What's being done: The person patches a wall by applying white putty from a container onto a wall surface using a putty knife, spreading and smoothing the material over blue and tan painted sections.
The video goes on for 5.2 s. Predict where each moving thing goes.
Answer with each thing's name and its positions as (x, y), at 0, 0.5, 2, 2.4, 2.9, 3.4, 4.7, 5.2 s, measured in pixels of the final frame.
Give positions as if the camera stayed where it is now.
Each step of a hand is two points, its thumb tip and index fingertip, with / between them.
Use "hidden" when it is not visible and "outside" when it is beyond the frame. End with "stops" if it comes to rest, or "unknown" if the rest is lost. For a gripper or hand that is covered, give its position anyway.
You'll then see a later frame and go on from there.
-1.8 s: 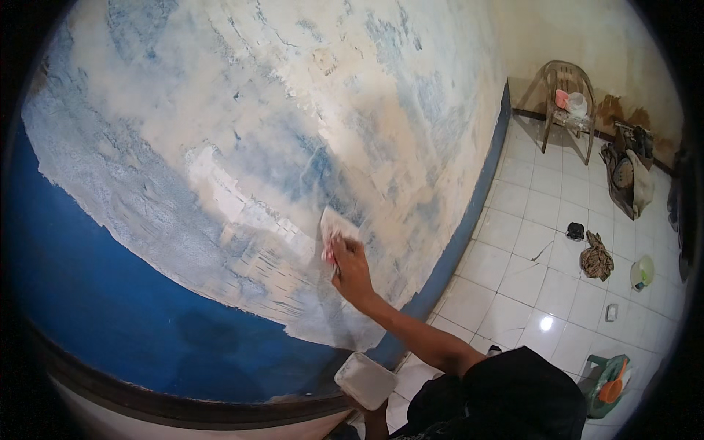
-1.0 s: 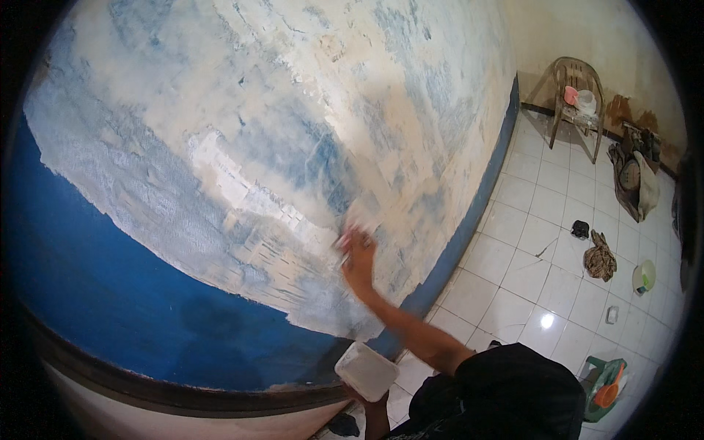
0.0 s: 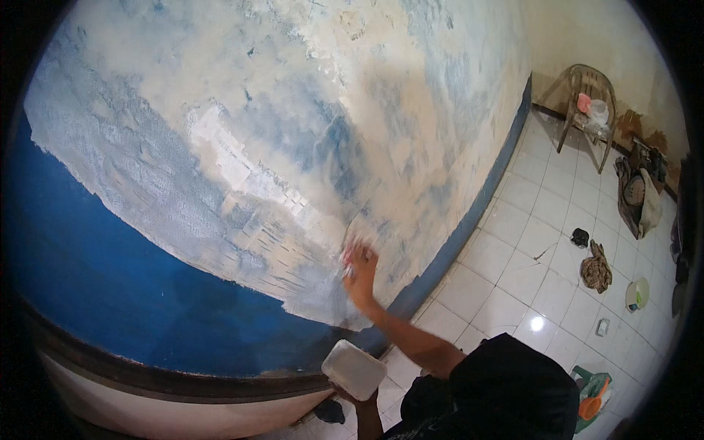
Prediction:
red plastic putty knife: (356, 241) (344, 267) (373, 255) (365, 237) (368, 236) (330, 238) (365, 192) (361, 184)
left hand: (352, 374)/(345, 360) (336, 365)/(350, 346) (328, 378)/(339, 354) (325, 385)/(334, 361) (330, 381)/(340, 359) (325, 383)/(335, 361) (332, 379)/(341, 357) (335, 374)/(346, 353)
right hand: (355, 271)/(354, 245) (346, 287)/(342, 266) (376, 278)/(375, 258) (364, 270)/(362, 249) (369, 267)/(366, 248) (336, 271)/(331, 248) (351, 209)/(355, 191) (352, 203)/(348, 182)

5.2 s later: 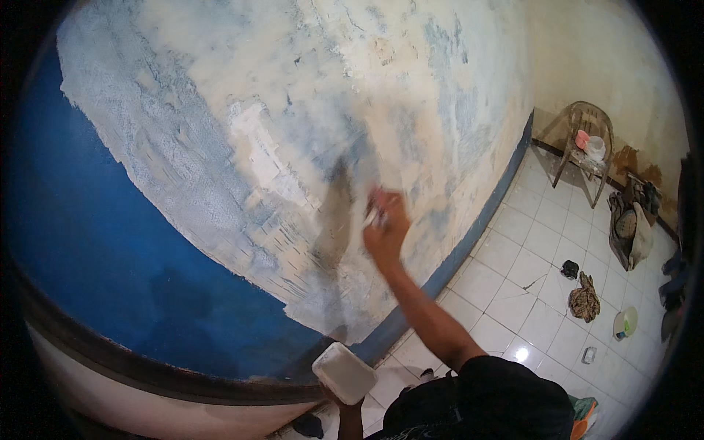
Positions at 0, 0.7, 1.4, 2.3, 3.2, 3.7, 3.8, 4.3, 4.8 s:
red plastic putty knife: (375, 198) (329, 152) (242, 209) (368, 53) (395, 139) (414, 250) (410, 262) (386, 214) (340, 129)
white rectangular putty container: (344, 373) (348, 374) (348, 377) (352, 376) (357, 378) (353, 379) (354, 379) (358, 378) (360, 367)
left hand: (323, 385)/(336, 365) (322, 386)/(332, 365) (323, 386)/(334, 366) (323, 388)/(336, 364) (331, 387)/(341, 362) (330, 389)/(341, 367) (329, 388)/(340, 368) (330, 387)/(341, 366) (334, 377)/(350, 356)
right hand: (364, 214)/(364, 194) (330, 190)/(328, 157) (265, 237)/(249, 210) (380, 55)/(371, 59) (392, 160)/(392, 136) (414, 256)/(414, 254) (413, 262)/(411, 260) (384, 213)/(390, 221) (345, 106)/(354, 113)

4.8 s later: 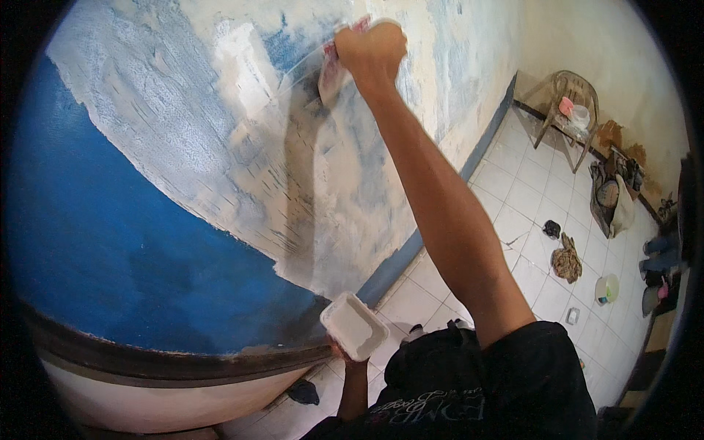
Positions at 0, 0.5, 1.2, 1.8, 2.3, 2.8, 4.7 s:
red plastic putty knife: (336, 60) (366, 156) (385, 224) (334, 149) (265, 43) outside outside
white rectangular putty container: (354, 327) (358, 325) (353, 347) (350, 336) (356, 324) (359, 324) (375, 318)
left hand: (329, 339)/(342, 315) (330, 333)/(350, 304) (327, 361)/(338, 336) (325, 346)/(339, 320) (330, 333)/(346, 306) (334, 333)/(347, 307) (348, 330)/(362, 303)
right hand: (343, 36)/(352, 44) outside (396, 213)/(391, 220) (349, 114)/(350, 122) outside/(273, 9) outside outside

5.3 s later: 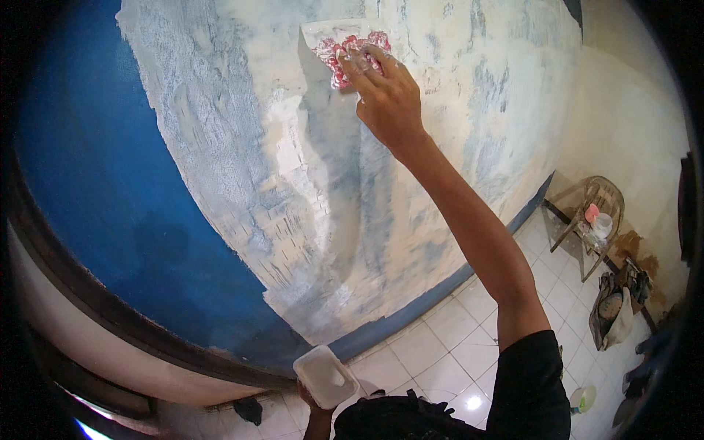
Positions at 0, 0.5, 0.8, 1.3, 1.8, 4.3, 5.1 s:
red plastic putty knife: (345, 51) (352, 150) (361, 211) (368, 277) (362, 103) (369, 84) (394, 254)
right hand: (360, 82)/(344, 57) (359, 188)/(348, 168) (362, 240)/(356, 222) (373, 297)/(365, 287) (393, 150)/(375, 132) (381, 119)/(365, 104) (408, 270)/(395, 259)

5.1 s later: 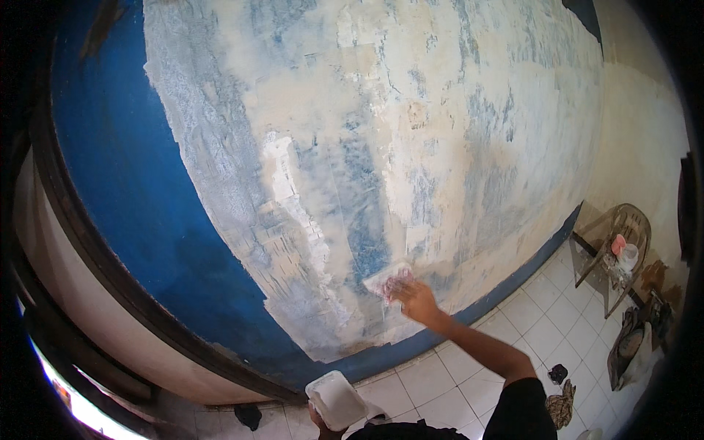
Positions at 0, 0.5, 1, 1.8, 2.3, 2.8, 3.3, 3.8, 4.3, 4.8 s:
red plastic putty knife: (389, 280) (372, 95) (383, 229) (428, 361) (422, 363) (411, 364) (412, 361) (408, 360) (397, 359) (399, 356)
white rectangular putty container: hidden hidden (326, 391) (340, 392) (398, 375) (405, 371) (386, 367) (375, 361) (379, 359) (386, 361)
right hand: (402, 297)/(389, 286) (383, 128)/(368, 112) (388, 250)/(378, 240) (433, 366)/(432, 361) (425, 374)/(437, 350) (416, 372)/(425, 352) (412, 366)/(421, 356) (413, 360)/(412, 361) (398, 360)/(401, 356) (403, 351)/(402, 352)

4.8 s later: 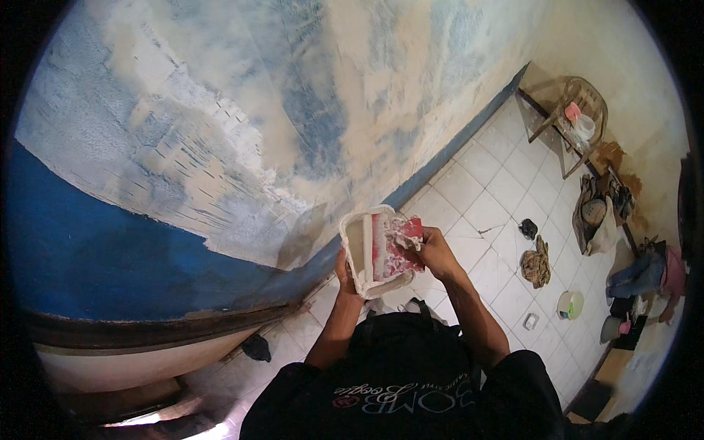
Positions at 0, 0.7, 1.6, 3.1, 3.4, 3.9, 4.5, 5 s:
red plastic putty knife: (393, 246) (368, 195) (316, 86) (333, 134) (317, 107) (291, 52) outside (322, 99)
white rectangular putty container: (375, 253) (333, 236) (308, 275) (323, 308) (321, 307) (321, 300) (312, 299) (293, 314)
left hand: (339, 244)/(360, 227) (296, 243)/(315, 217) (276, 286)/(295, 260) (290, 325)/(302, 294) (290, 321)/(303, 290) (291, 316)/(307, 285) (281, 315)/(295, 285) (267, 330)/(276, 298)
right hand: (397, 241)/(394, 240) (382, 197)/(378, 193) (327, 58)/(330, 74) (352, 118)/(347, 129) (331, 79)/(333, 92) (306, 13)/(320, 25) outside (304, 137)/(319, 109)

